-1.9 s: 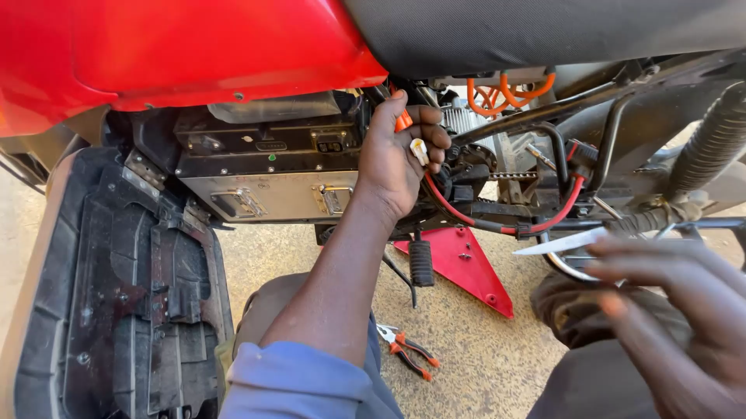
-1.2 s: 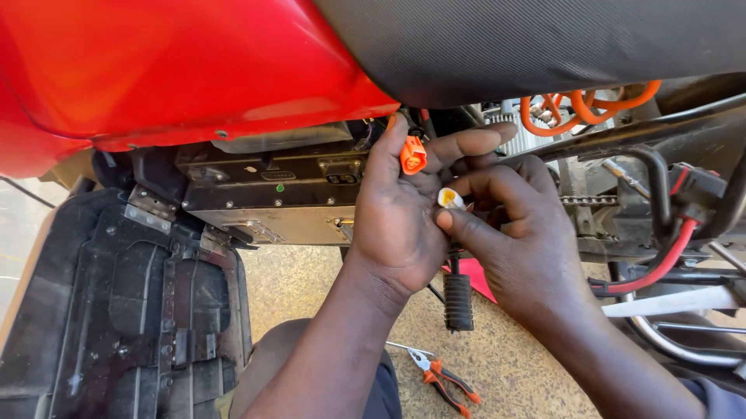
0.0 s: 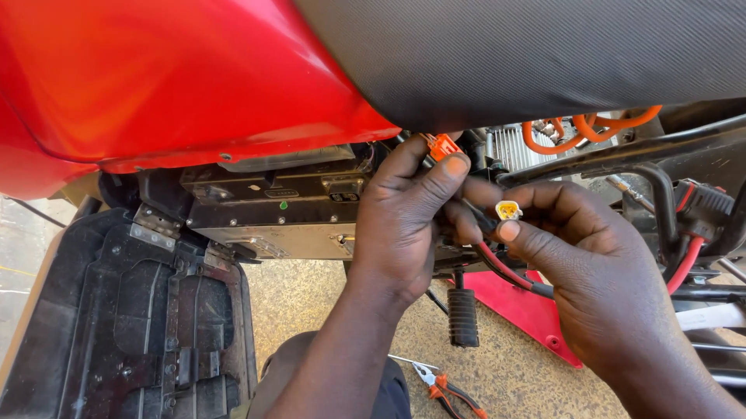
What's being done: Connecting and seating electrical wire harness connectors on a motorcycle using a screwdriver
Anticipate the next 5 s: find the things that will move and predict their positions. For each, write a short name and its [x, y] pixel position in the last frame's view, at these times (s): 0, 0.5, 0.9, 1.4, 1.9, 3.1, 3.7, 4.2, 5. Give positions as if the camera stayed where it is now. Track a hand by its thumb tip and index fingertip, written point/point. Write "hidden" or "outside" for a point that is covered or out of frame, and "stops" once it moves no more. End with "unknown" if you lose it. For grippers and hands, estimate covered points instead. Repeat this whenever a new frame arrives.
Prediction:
orange wire connector: [443, 148] [440, 143] [440, 144] [449, 142] [453, 140] [442, 178] [439, 177] [444, 162] [437, 173]
white wire connector with yellow insert: [508, 211] [513, 214] [503, 222] [523, 209] [501, 212] [452, 265] [449, 266] [445, 255] [433, 252]
knife with wrapped handle: [720, 315] [720, 315] [720, 315] [720, 315] [720, 315] [698, 337] [707, 322] [582, 357] [704, 332]
left hand: [461, 162]/[461, 159] [453, 152]/[453, 123] [450, 152]/[454, 128] [462, 148]/[467, 150] [457, 144]/[467, 148] [438, 175]/[464, 176] [434, 176]/[469, 183] [427, 165]/[475, 156] [422, 142]/[462, 182]
right hand: [505, 231]/[504, 202] [510, 233]/[504, 203] [501, 244]/[496, 210] [506, 231]/[504, 196] [491, 236]/[503, 211] [717, 327]/[680, 326] [719, 315]/[713, 322] [545, 296]/[555, 277] [651, 338]/[567, 228]

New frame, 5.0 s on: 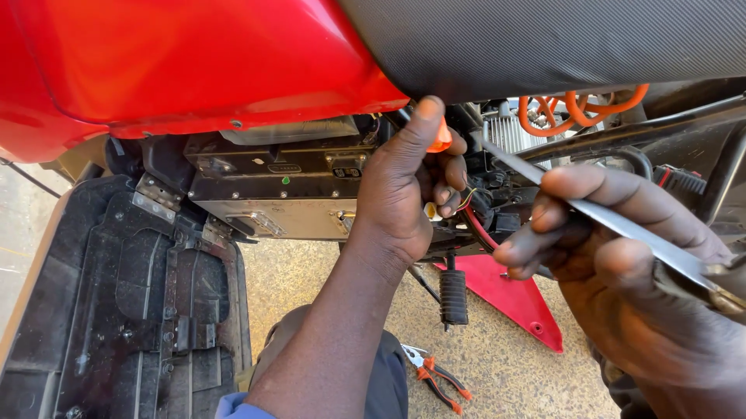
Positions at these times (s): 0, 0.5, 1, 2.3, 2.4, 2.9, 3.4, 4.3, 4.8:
orange wire connector: [439, 137] [422, 148] stops
knife with wrapped handle: [664, 254] [638, 229] [555, 248] [546, 247] [541, 243] [442, 284] [491, 285] [538, 264] [595, 251]
left hand: [428, 105]/[462, 148] [412, 143]/[467, 138] [414, 140]/[464, 141] [418, 140]/[448, 154] [419, 138]/[450, 154] [420, 141]/[444, 148] [415, 134]/[440, 159] [389, 97]/[427, 165] [421, 122]/[444, 156]
right hand: [621, 256]/[555, 180] [576, 195]/[560, 156] [502, 211]/[493, 170] [501, 207]/[486, 169] [493, 205]/[484, 167] [469, 279]/[422, 198] [460, 228]/[440, 198] [480, 212]/[466, 184] [534, 214]/[520, 181]

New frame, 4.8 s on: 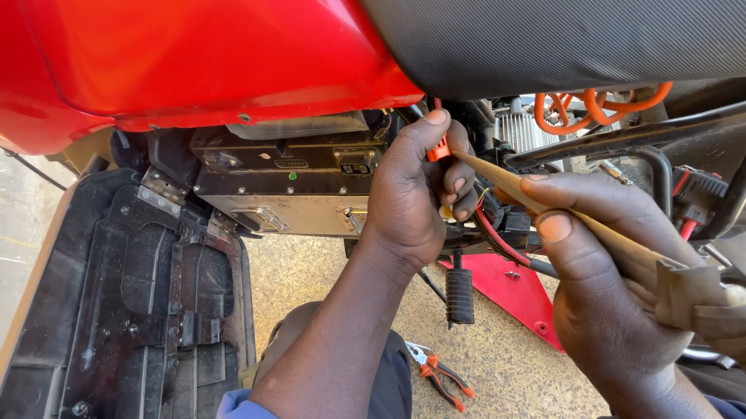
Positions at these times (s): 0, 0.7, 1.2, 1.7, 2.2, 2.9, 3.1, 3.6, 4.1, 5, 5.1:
knife with wrapped handle: [641, 262] [587, 316] [569, 305] [552, 305] [560, 301] [627, 248] [628, 242] [632, 224] [624, 264] [627, 216] [632, 222]
left hand: [439, 118]/[462, 154] [427, 103]/[442, 166] [431, 102]/[429, 166] [429, 100]/[424, 168] [430, 102]/[428, 167] [429, 106]/[435, 182] stops
right hand: [559, 217]/[544, 181] [490, 230]/[476, 209] [481, 228]/[471, 208] [471, 224]/[465, 205] [474, 229]/[468, 207] [525, 204]/[510, 170] [527, 200]/[509, 167] [538, 192]/[523, 158] [522, 211]/[505, 173] [546, 191]/[526, 152] [541, 188]/[528, 157]

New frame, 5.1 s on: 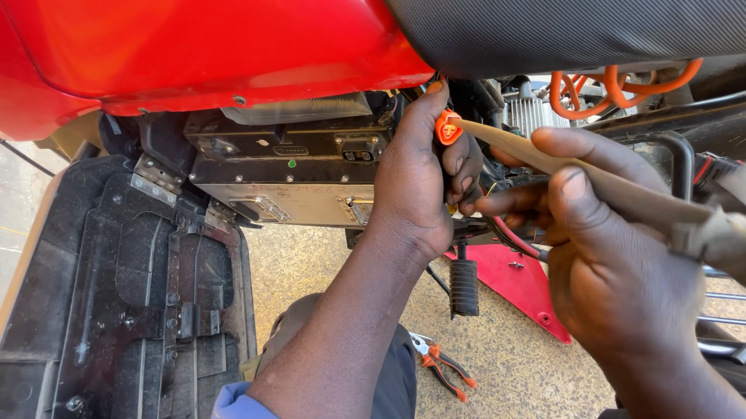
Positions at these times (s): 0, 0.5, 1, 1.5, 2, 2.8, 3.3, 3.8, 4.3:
knife with wrapped handle: [664, 213] [648, 289] [631, 305] [635, 298] [621, 308] [624, 310] [620, 309] [616, 307] [637, 300]
left hand: [439, 84]/[445, 167] [443, 85]/[439, 160] [452, 88]/[440, 157] [449, 88]/[439, 165] [449, 88]/[446, 151] [448, 88]/[443, 164] [447, 87]/[444, 167] [449, 89]/[442, 165] [459, 94]/[456, 158]
right hand: [562, 175]/[547, 141] [522, 211]/[506, 186] [506, 217]/[491, 193] [510, 215]/[494, 196] [498, 227]/[488, 204] [501, 228]/[487, 205] [498, 224]/[487, 207] [500, 222]/[484, 206] [510, 220]/[489, 198]

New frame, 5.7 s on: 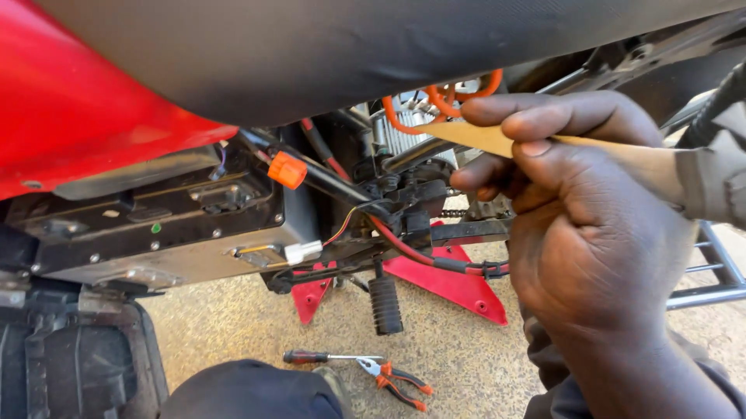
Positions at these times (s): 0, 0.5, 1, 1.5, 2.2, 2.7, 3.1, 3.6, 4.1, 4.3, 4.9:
white wire connector with yellow insert: [303, 251] [303, 251] [303, 251] [303, 251] [303, 251] [295, 251] [290, 251] [368, 251] [375, 225] [372, 225] [379, 226]
knife with wrapped handle: [647, 169] [622, 183] [603, 182] [585, 176] [597, 181] [576, 199] [533, 235] [542, 230] [574, 254] [574, 266] [564, 270]
right hand: [530, 151]/[523, 142] [522, 162]/[510, 166] [511, 167]/[501, 166] [506, 164]/[496, 163] [496, 173]/[491, 168] [480, 185]/[468, 172] [449, 223]/[429, 201] [460, 221]/[442, 195] [497, 248]/[490, 212] [481, 256]/[472, 223] [467, 252]/[455, 228]

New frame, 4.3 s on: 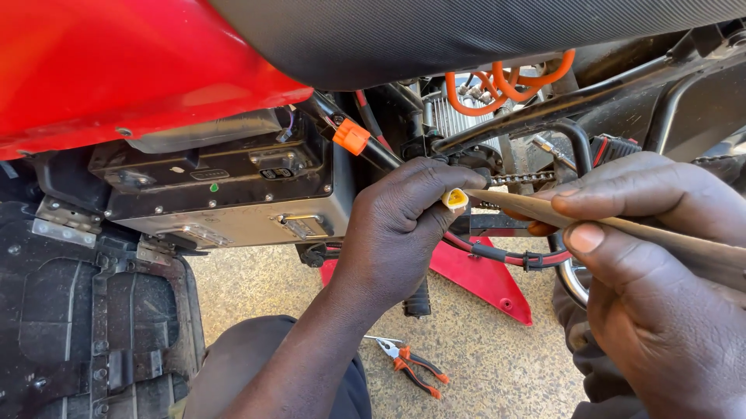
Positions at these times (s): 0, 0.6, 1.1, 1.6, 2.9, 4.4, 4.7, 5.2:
white wire connector with yellow insert: [455, 200] [460, 202] [465, 209] [465, 210] [474, 216] [469, 218] [467, 219] [467, 210]
knife with wrapped handle: [688, 249] [676, 252] [656, 261] [663, 265] [671, 234] [669, 241] [672, 240] [670, 247]
left hand: [459, 199]/[482, 179] [457, 213]/[485, 185] [466, 219]/[493, 180] [463, 216]/[489, 190] [451, 230]/[493, 201] stops
right hand: [580, 234]/[572, 202] [564, 230]/[552, 206] [515, 233]/[520, 192] [510, 225]/[510, 203] [522, 219]/[517, 205] [526, 227]/[525, 212] [525, 226]/[524, 211] [523, 223]/[524, 202]

